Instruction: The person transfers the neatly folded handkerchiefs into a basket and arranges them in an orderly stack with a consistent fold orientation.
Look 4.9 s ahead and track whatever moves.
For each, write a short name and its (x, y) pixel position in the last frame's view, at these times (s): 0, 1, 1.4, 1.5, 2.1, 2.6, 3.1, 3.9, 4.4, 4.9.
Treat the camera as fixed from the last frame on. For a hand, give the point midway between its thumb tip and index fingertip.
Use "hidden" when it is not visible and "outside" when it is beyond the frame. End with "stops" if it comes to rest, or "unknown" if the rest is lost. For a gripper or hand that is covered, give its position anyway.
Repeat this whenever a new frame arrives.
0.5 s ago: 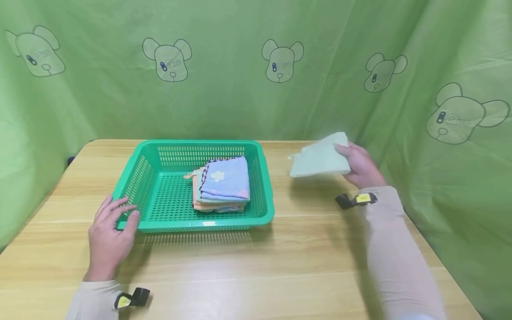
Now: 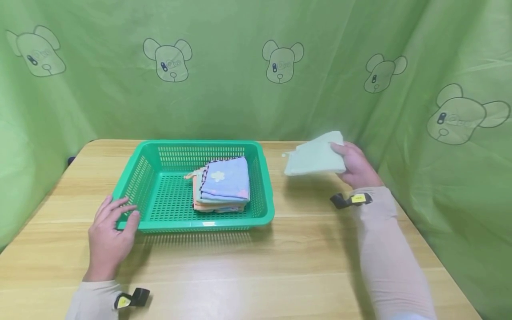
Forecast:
folded pale green handkerchief: (316, 156) (303, 150) (293, 149) (290, 149) (278, 148) (265, 149) (253, 151) (238, 155) (224, 154) hidden
right hand: (338, 143) (325, 136) (317, 134) (315, 134) (302, 132) (288, 133) (277, 135) (262, 139) (251, 138) unknown

